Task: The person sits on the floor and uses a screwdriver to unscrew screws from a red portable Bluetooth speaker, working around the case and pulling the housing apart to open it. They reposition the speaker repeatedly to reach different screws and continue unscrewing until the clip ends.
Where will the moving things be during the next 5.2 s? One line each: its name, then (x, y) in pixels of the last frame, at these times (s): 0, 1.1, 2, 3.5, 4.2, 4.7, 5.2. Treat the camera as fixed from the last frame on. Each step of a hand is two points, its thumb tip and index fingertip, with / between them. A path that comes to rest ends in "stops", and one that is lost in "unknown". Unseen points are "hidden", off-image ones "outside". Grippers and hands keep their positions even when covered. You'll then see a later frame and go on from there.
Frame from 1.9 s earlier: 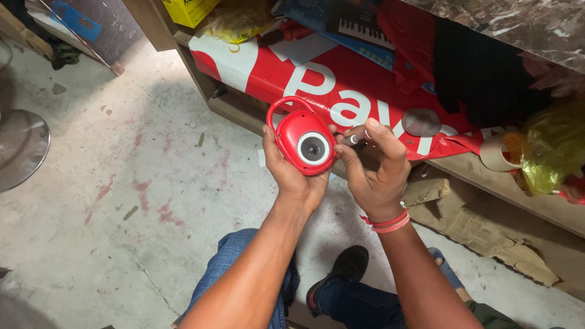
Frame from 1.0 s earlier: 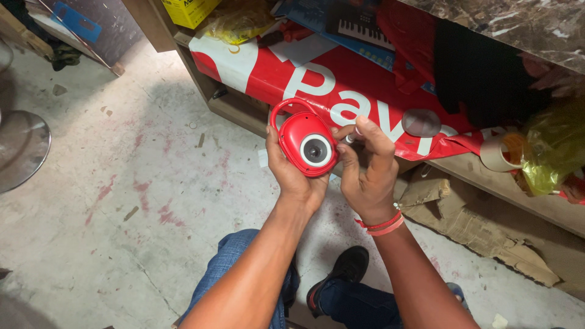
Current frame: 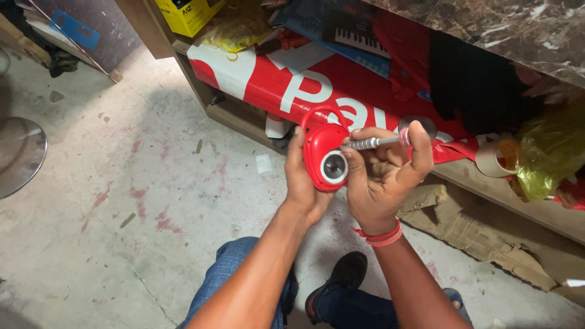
red portable Bluetooth speaker: (327, 155) (339, 163) stops
silver screwdriver with red cap: (377, 143) (363, 151) (364, 149) (367, 144) (366, 144) (368, 140) (364, 145)
left hand: (294, 127)/(338, 131) (309, 134)/(348, 138) stops
right hand: (347, 151)/(413, 132) (337, 155)/(391, 142) (341, 156)/(393, 138) (347, 149)/(397, 126) (346, 149)/(396, 125) (353, 147)/(397, 122) (343, 156)/(392, 134)

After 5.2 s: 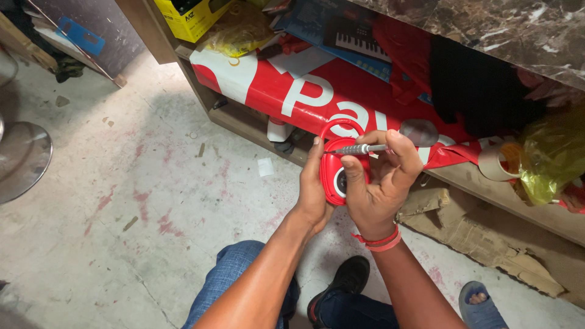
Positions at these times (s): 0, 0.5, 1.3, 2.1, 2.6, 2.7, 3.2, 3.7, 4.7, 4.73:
silver screwdriver with red cap: (364, 149) (365, 145) (367, 146) (367, 146) (368, 146) (369, 146) (367, 145) (363, 144) (402, 136) (400, 140)
left hand: (312, 139)/(350, 138) (314, 140)/(353, 140) (314, 140)/(349, 138) (313, 141)/(351, 141) (315, 141)/(352, 139) (315, 141)/(353, 139) (314, 140)/(351, 140) (321, 141)/(351, 139) (322, 137)/(371, 140) (325, 140)/(372, 140)
right hand: (344, 160)/(392, 137) (357, 151)/(392, 128) (353, 155)/(395, 129) (344, 155)/(399, 126) (360, 151)/(399, 128) (360, 152)/(399, 128) (347, 151)/(396, 129) (346, 155)/(391, 128) (406, 126)/(422, 102) (403, 128)/(414, 106)

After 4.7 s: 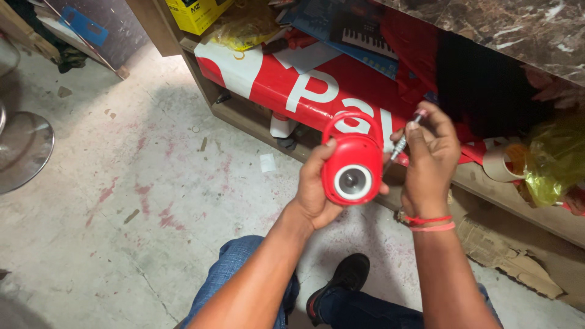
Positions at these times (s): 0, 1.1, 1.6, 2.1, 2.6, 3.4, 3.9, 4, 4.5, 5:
silver screwdriver with red cap: (405, 138) hidden hidden hidden hidden (385, 148) (373, 149) (371, 148) (372, 149) (367, 155)
left hand: (330, 137)/(377, 138) (331, 138)/(359, 144) (322, 134)/(354, 136) (329, 135)/(375, 142) (338, 138)/(385, 150) (322, 127)/(369, 138) (319, 130)/(365, 136) (320, 130)/(364, 135) (321, 131)/(366, 137) (322, 132)/(361, 140)
right hand: (408, 126)/(421, 104) outside/(134, 277) (371, 149)/(336, 127) (380, 145)/(366, 139) (381, 157)/(369, 131) (390, 151)/(431, 149) (379, 151)/(415, 149) (378, 152)/(413, 149) (378, 154)/(416, 148) (368, 159)/(403, 153)

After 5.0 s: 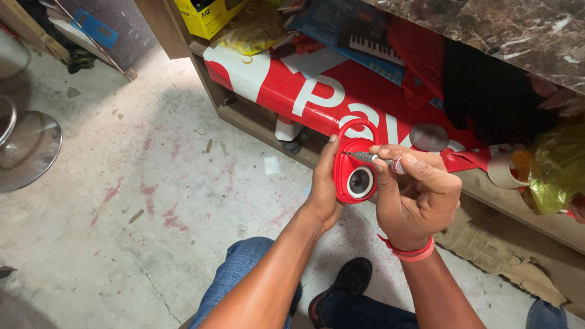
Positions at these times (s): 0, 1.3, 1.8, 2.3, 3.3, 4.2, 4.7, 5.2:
red portable Bluetooth speaker: (356, 169) (360, 173) (362, 177) (364, 179) (366, 183) (357, 170) stops
silver screwdriver with red cap: (375, 160) (396, 140) (397, 137) (400, 135) (410, 141) (390, 160) (390, 162) (386, 164)
left hand: (329, 137)/(367, 144) (336, 139)/(371, 145) (341, 142)/(371, 146) (344, 143)/(374, 147) (349, 146)/(382, 150) (325, 137)/(366, 140) stops
right hand: (376, 164)/(410, 159) (379, 148)/(430, 127) (381, 144)/(430, 119) (384, 142)/(429, 116) (386, 147)/(445, 126) (370, 159)/(415, 149) (370, 159)/(412, 149) (368, 161)/(406, 149)

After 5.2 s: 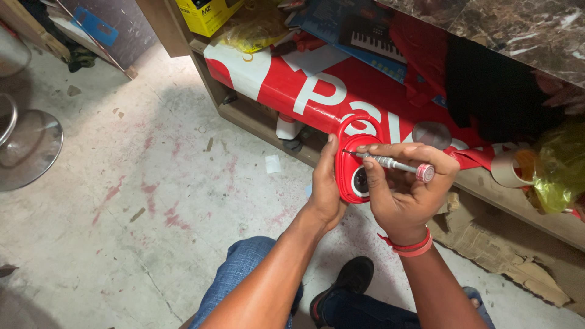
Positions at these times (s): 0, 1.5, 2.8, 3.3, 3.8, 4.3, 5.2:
red portable Bluetooth speaker: (357, 168) (347, 160) (351, 163) (349, 161) (351, 163) (357, 167) (328, 154)
silver screwdriver with red cap: (388, 163) (368, 169) (374, 171) (371, 169) (377, 165) (392, 153) (429, 141)
left hand: (326, 135)/(368, 138) (311, 134)/(357, 136) (319, 135)/(359, 134) (317, 134)/(357, 132) (320, 135)/(355, 132) (327, 139)/(363, 143) (285, 134)/(345, 126)
right hand: (370, 159)/(409, 148) (353, 164)/(367, 164) (352, 166)/(377, 165) (352, 164)/(374, 165) (361, 162)/(382, 161) (377, 152)/(396, 145) (405, 140)/(473, 122)

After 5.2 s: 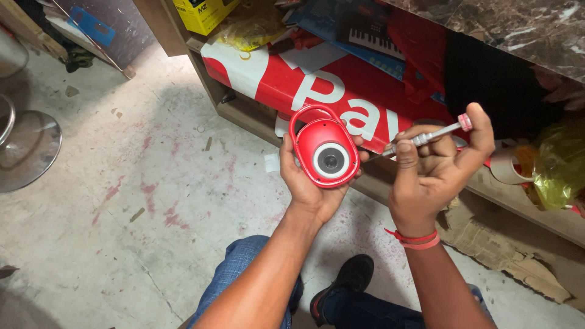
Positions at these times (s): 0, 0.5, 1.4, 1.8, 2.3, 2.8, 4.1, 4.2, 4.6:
red portable Bluetooth speaker: (326, 152) (329, 153) (323, 152) (323, 152) (322, 153) (332, 155) (350, 163) (348, 162) (345, 161)
silver screwdriver with red cap: (427, 138) (408, 145) (362, 165) (376, 157) (375, 154) (415, 153) (421, 148) (419, 146) (406, 144)
left hand: (283, 132)/(343, 124) (285, 133)/(349, 130) (279, 134)/(336, 125) (278, 135)/(336, 125) (278, 135)/(335, 124) (290, 132)/(353, 132) (308, 134)/(361, 131) (306, 130)/(371, 133) (302, 130)/(367, 134)
right hand: (403, 138)/(471, 118) (382, 149)/(442, 123) (349, 164)/(372, 153) (357, 164)/(398, 138) (353, 163)/(396, 132) (380, 151)/(463, 149) (389, 149)/(463, 144) (393, 152)/(462, 142) (398, 158)/(447, 145)

